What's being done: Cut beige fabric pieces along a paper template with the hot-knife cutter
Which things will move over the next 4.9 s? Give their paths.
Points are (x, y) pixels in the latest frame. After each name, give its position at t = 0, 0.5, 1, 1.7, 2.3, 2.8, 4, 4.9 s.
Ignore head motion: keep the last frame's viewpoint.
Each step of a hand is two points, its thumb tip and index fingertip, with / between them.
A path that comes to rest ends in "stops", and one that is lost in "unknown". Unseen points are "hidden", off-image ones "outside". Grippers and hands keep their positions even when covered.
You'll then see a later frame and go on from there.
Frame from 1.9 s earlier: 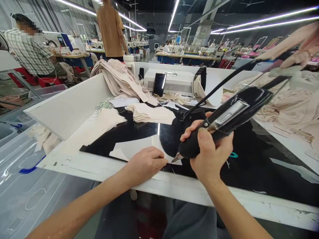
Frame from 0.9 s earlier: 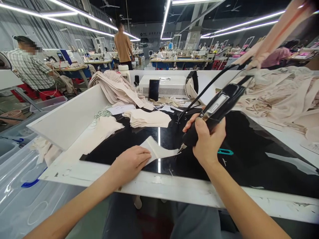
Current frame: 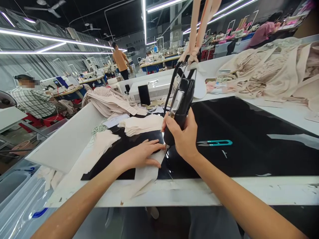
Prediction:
black hot-knife cutter: (178, 110) (175, 112) (174, 116) (179, 116) (181, 115) (175, 120) (203, 120) (162, 108)
beige fabric piece: (147, 173) (147, 173) (146, 176) (148, 176) (151, 160) (150, 158) (150, 174) (152, 178)
left hand: (161, 167)/(167, 149) (162, 168)/(164, 156) (162, 171)/(168, 154) (162, 168)/(164, 151) (150, 165)/(155, 163) (154, 168)/(161, 169) (153, 158)/(156, 155) (153, 160)/(157, 159)
right hand: (162, 116)/(170, 115) (160, 120)/(167, 117) (158, 123)/(166, 121) (161, 126)/(168, 122) (161, 126)/(170, 123) (158, 130)/(167, 128) (181, 130)/(192, 116) (148, 118)/(158, 113)

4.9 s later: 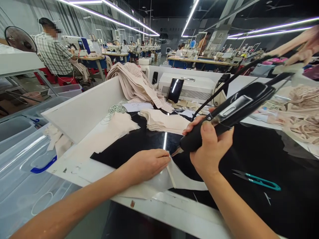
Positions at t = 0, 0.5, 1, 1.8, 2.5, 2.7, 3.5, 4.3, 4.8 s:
black hot-knife cutter: (227, 115) (228, 116) (233, 120) (239, 125) (274, 134) (285, 143) (266, 136) (244, 128) (242, 128)
beige fabric piece: (159, 181) (160, 180) (160, 179) (170, 177) (173, 177) (164, 166) (159, 163) (157, 163) (162, 166)
left hand: (167, 163)/(169, 163) (168, 163)/(169, 162) (167, 163)/(169, 163) (171, 173)/(172, 172) (172, 174)/(173, 172) (180, 177)/(180, 176) (177, 183)/(180, 180) (179, 185)/(183, 178) (177, 176)/(179, 169)
right hand: (200, 120)/(208, 118) (198, 121)/(208, 121) (204, 126)/(212, 124) (214, 130)/(221, 129) (237, 140)/(251, 136) (249, 149)/(264, 139) (236, 143)/(244, 141) (220, 135)/(226, 133) (220, 133)/(229, 134)

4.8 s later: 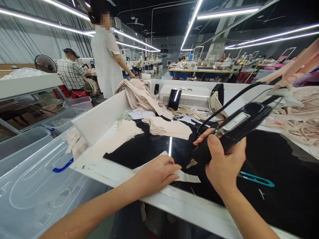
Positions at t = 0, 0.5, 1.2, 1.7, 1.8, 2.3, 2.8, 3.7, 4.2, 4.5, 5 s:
black hot-knife cutter: (232, 131) (245, 132) (257, 125) (270, 125) (268, 124) (224, 120) (212, 121) (216, 124) (232, 122) (245, 124) (279, 125)
beige fabric piece: (164, 167) (160, 171) (161, 171) (161, 173) (161, 174) (161, 180) (160, 179) (160, 179) (158, 175) (158, 175) (165, 179)
left hand: (178, 176)/(181, 170) (163, 155)/(162, 154) (163, 155)/(163, 151) (160, 156)/(168, 159) (160, 157)/(169, 160) (160, 162)/(169, 164) (162, 164)/(170, 166) (161, 163)/(170, 165) (163, 156)/(163, 156) (163, 157)/(161, 158) (171, 159)/(164, 156)
right hand: (206, 133)/(218, 135) (227, 138)/(235, 130) (234, 168)/(236, 158) (244, 134)/(250, 126) (238, 131)/(251, 125) (197, 126)/(210, 124) (185, 126)/(199, 125) (189, 128)/(201, 128) (206, 128)/(220, 130) (219, 136)/(225, 130) (240, 175)/(231, 163)

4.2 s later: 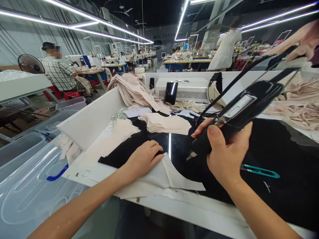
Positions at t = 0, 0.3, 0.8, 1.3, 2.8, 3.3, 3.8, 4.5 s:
black hot-knife cutter: (235, 114) (262, 115) outside stops
beige fabric piece: (159, 175) (159, 176) (170, 187) (203, 223) (166, 177) (166, 117) (164, 123) (164, 123)
left hand: (162, 154)/(162, 154) (162, 155)/(160, 156) (170, 157)/(164, 153) (191, 163)/(181, 150) (159, 138)/(153, 149) (156, 106)/(151, 113) (154, 115)/(151, 118) (121, 130)/(115, 132)
right hand: (207, 123)/(222, 123) (221, 130)/(226, 123) (243, 167)/(232, 154) (210, 193)/(199, 193) unknown

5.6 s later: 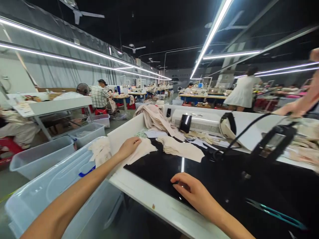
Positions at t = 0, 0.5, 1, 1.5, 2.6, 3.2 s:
beige fabric piece: (137, 150) (156, 177) (162, 185) (157, 188) (159, 215) (170, 184)
left hand: (140, 141)/(139, 145) (167, 162)/(165, 166) (171, 163)/(168, 177) (171, 169)/(157, 173) (162, 199)/(152, 201) (170, 189)/(173, 189)
right hand: (171, 185)/(169, 185) (164, 166)/(161, 170) (173, 169)/(171, 174) (169, 200)/(174, 195) (184, 192)/(184, 192) (173, 172)/(182, 175)

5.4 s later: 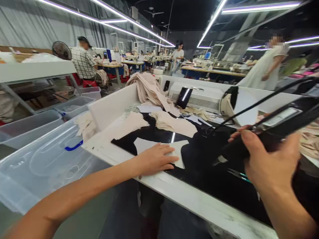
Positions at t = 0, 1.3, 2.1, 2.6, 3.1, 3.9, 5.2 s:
black hot-knife cutter: (274, 129) (255, 131) (251, 129) (244, 132) (239, 135) (247, 127) (246, 128)
left hand: (173, 167)/(178, 160) (180, 167)/(178, 168) (179, 172)/(180, 167) (181, 176)/(180, 170) (180, 173)/(179, 169) (176, 170)/(180, 168) (177, 168)/(181, 164)
right hand: (235, 129)/(261, 128) (215, 136)/(229, 138) (216, 137)/(232, 135) unknown

